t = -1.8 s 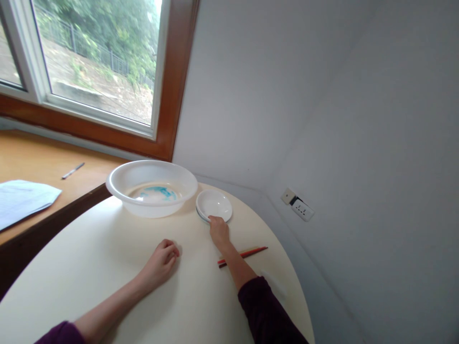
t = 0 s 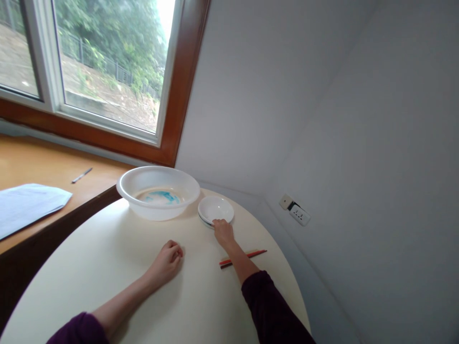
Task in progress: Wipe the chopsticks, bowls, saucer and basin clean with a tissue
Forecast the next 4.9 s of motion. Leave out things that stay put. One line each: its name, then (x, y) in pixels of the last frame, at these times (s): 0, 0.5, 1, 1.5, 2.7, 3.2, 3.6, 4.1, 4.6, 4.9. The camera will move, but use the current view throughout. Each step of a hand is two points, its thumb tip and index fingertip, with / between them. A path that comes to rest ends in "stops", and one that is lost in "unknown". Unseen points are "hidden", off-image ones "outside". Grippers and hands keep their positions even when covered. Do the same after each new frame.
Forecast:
stack of white bowls: (216, 210) (244, 208) (255, 223) (252, 226) stops
right hand: (215, 224)/(214, 226) (242, 223)/(240, 221) (252, 236)/(251, 235) (250, 238)/(249, 239) (251, 240)/(247, 232) (210, 236)/(213, 223) (208, 236)/(211, 224) (203, 239)/(205, 224) (251, 262)/(235, 250) (251, 262)/(238, 256)

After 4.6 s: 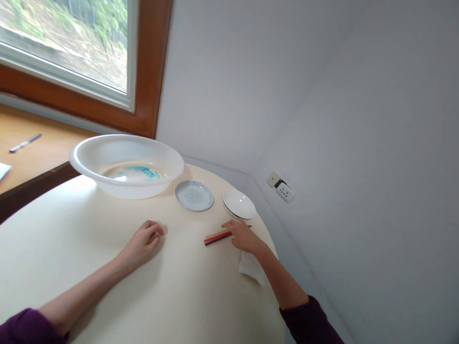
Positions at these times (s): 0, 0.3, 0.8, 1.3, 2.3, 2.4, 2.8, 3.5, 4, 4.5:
bunch of red and brown chopsticks: (227, 233) (227, 233) (227, 235) (219, 238) (209, 234) (207, 231) (201, 229) (196, 215) (172, 200) (178, 209)
left hand: (158, 236)/(163, 238) (158, 237)/(163, 238) (158, 237)/(163, 238) (158, 237)/(162, 237) (159, 236)/(162, 238) (159, 237)/(162, 239) (153, 217)/(157, 219) (173, 235)/(164, 246) (161, 221)/(161, 235) (168, 228)/(169, 239)
right hand: (236, 237)/(221, 227) (236, 238)/(224, 232) (231, 236)/(224, 233) (221, 239)/(216, 236) (208, 235)/(204, 235) (207, 233)/(202, 232) (201, 230)/(197, 229) (173, 224)/(172, 225) (174, 216)/(172, 215) (167, 214)/(165, 219)

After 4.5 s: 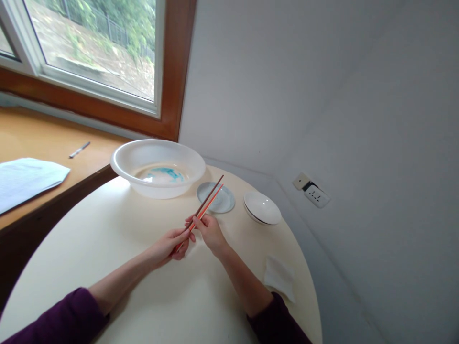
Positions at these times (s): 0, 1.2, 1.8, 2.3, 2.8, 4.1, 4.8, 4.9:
bunch of red and brown chopsticks: (202, 211) (233, 185) (227, 187) (221, 193) hidden (220, 190) stops
white tissue: (280, 279) hidden hidden hidden hidden hidden (271, 270) (262, 267)
left hand: (192, 229)/(193, 240) (189, 229)/(197, 238) (181, 216)/(189, 226) (181, 216)/(189, 226) (180, 216)/(187, 225) (176, 217)/(184, 223) stops
right hand: (192, 216)/(188, 220) (227, 186)/(225, 189) (224, 185)/(225, 185) (219, 187)/(219, 188) unknown

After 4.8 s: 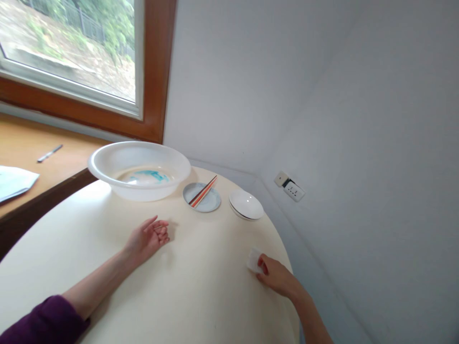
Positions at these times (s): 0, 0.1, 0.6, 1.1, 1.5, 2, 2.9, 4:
white tissue: (255, 261) (247, 260) (331, 166) (141, 180) stops
left hand: (160, 219)/(166, 223) (159, 219)/(166, 224) (160, 217)/(164, 223) (162, 217)/(164, 225) (161, 218)/(162, 224) (197, 230)/(200, 213) (211, 216)/(210, 202) (166, 296)/(179, 263)
right hand: (261, 277)/(258, 269) (253, 270)/(249, 270) (310, 176)/(319, 177) (167, 202)/(161, 181) (224, 225)/(222, 208) (241, 221)/(248, 207) (237, 213)/(240, 203) (210, 279)/(209, 252)

